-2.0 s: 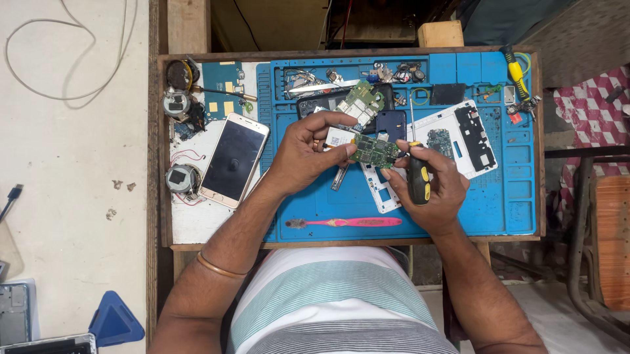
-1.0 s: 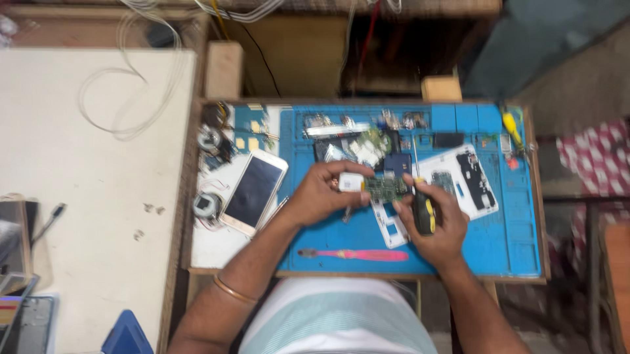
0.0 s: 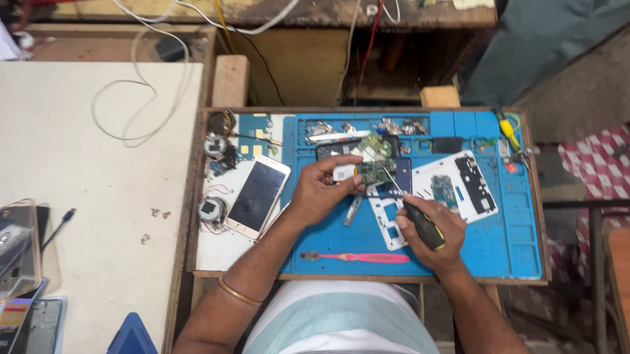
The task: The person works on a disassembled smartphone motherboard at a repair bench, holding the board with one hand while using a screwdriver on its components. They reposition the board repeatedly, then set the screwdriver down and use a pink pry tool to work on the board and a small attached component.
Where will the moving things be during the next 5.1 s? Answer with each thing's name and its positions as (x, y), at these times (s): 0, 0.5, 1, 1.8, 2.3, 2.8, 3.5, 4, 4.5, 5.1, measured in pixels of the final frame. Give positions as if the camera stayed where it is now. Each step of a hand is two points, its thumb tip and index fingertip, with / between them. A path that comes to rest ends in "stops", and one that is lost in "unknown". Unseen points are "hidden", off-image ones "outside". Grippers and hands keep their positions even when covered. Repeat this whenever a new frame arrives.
green circuit board with attached white battery: (366, 173) (367, 177) (373, 176) (374, 175) (370, 168) (380, 184) (381, 188) (382, 186) (382, 187) (365, 169)
black and yellow screwdriver: (416, 215) (413, 218) (414, 213) (404, 219) (405, 217) (438, 192) (421, 199) (427, 195) (429, 194) (433, 207)
left hand: (357, 180)/(361, 160) (356, 185)/(361, 166) (364, 182)/(368, 165) (368, 188)/(371, 166) (362, 181)/(365, 159) (368, 192)/(371, 172) (369, 188)/(371, 182) (369, 186)/(373, 161) (373, 200)/(377, 174) (366, 188)/(362, 159)
right hand: (400, 216)/(409, 195) (398, 219)/(405, 199) (399, 214)/(406, 194) (391, 221)/(391, 200) (393, 220)/(394, 201) (415, 198)/(430, 175) (404, 204)/(410, 185) (411, 198)/(414, 182) (413, 196)/(417, 181) (418, 207)/(423, 183)

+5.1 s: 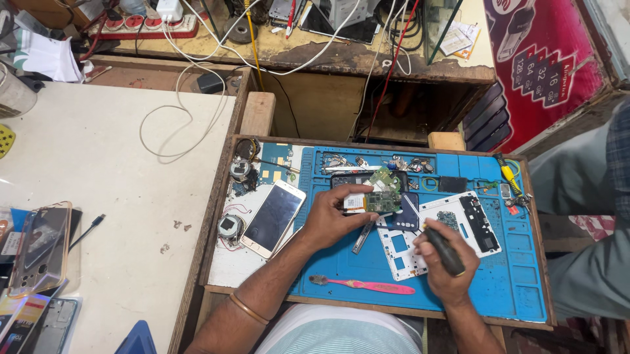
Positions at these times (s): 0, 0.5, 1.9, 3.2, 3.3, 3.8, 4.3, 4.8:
green circuit board with attached white battery: (374, 202) (376, 204) (376, 207) (386, 224) stops
black and yellow screwdriver: (438, 244) (426, 245) (429, 245) (428, 236) stops
left hand: (374, 220)/(371, 192) (376, 220)/(376, 194) (377, 222)/(378, 196) (376, 237)/(385, 213) (376, 219)/(385, 211) (375, 214)/(379, 206) stops
right hand: (423, 243)/(429, 220) (411, 243)/(416, 223) (413, 243)/(419, 225) (402, 246)/(422, 215) stops

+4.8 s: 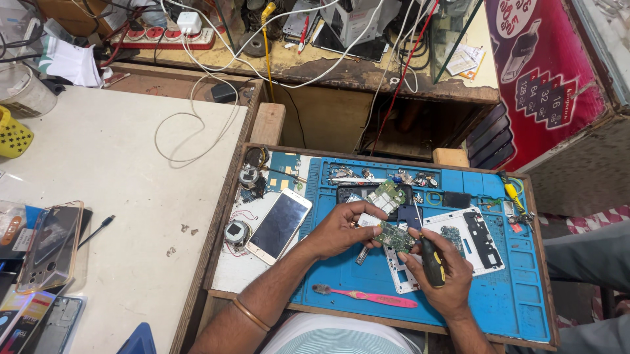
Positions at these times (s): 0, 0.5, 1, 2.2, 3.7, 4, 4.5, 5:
green circuit board with attached white battery: (388, 234) (391, 234) (387, 225) (385, 221) (386, 221) (385, 221) (386, 221) (380, 214)
black and yellow screwdriver: (429, 254) (431, 253) (434, 252) (417, 263) stops
left hand: (380, 229)/(387, 218) (381, 236)/(390, 219) (377, 224)/(385, 210) (374, 220)/(381, 210) (375, 219)/(382, 210) (375, 219)/(382, 210) (376, 221)/(383, 211) (370, 215)/(376, 203)
right hand: (405, 258)/(424, 230) (406, 257)/(426, 229) (413, 253)/(432, 229) (402, 262)/(406, 243) stops

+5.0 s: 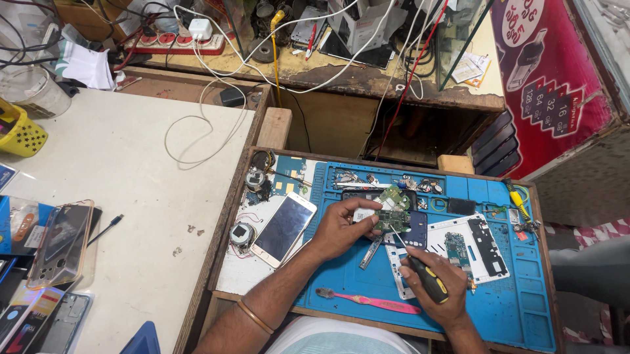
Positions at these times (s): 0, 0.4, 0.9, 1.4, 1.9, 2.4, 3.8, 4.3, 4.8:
green circuit board with attached white battery: (384, 219) (380, 215) (394, 239) (394, 240) (395, 240) (397, 240) (384, 225) stops
black and yellow screwdriver: (420, 270) (424, 272) (440, 261) (442, 263) (443, 261) (448, 260) (427, 266) (422, 267) (424, 261)
left hand: (374, 220)/(380, 208) (371, 214)/(376, 203) (384, 236)/(394, 222) (384, 239)/(394, 223) (385, 236)/(393, 229) (390, 259)/(399, 226) (381, 240)/(384, 215) stops
right hand: (404, 269)/(410, 247) (408, 268)/(414, 249) (422, 255)/(427, 241) (421, 257)/(424, 245) (422, 256)/(425, 244) (425, 255)/(430, 242) (411, 266)/(422, 252) (407, 265)/(416, 253) (411, 261)/(421, 248)

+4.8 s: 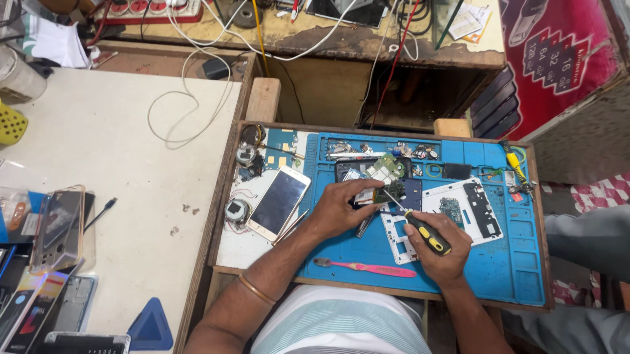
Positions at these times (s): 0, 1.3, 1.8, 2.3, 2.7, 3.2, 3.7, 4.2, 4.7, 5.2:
black and yellow screwdriver: (420, 226) (421, 227) (421, 227) (420, 228) (423, 228) (419, 229) (426, 225) (438, 221) (448, 209) (445, 210)
right hand: (408, 227)/(417, 214) (408, 229)/(416, 214) (408, 229)/(415, 215) (406, 230)/(415, 214) (409, 229)/(416, 215) (407, 231)/(414, 215) (413, 227)/(420, 213) (428, 220)/(434, 207) (432, 214)/(444, 197) (429, 216)/(442, 198)

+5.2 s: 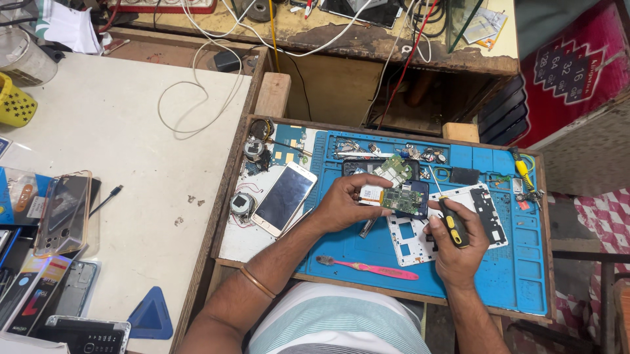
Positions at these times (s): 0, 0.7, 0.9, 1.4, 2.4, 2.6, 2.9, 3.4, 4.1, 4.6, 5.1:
green circuit board with attached white battery: (393, 199) (396, 204) (397, 207) (398, 210) (395, 209) (394, 209) (396, 206) (380, 183) (384, 187) (387, 192) (387, 192)
black and yellow screwdriver: (449, 214) (445, 218) (441, 219) (437, 221) (433, 223) (433, 222) (435, 220) (429, 225) (425, 234) (421, 230) (418, 233)
left hand: (386, 215)/(391, 187) (387, 221)/(394, 192) (387, 223)/(396, 195) (387, 221)/(396, 198) (386, 204)/(395, 195) (386, 203)/(394, 194) (385, 205)/(394, 194) (374, 184)/(379, 171) (376, 187)/(381, 176) (380, 191)/(386, 182) (379, 191)/(385, 180)
right hand: (433, 220)/(447, 202) (420, 228)/(442, 203) (416, 231)/(439, 204) (414, 232)/(434, 207) (410, 232)/(429, 208) (411, 231)/(428, 207) (414, 228)/(432, 206) (418, 229)/(427, 209) (415, 233)/(420, 216) (411, 234)/(418, 216) (408, 235)/(414, 218)

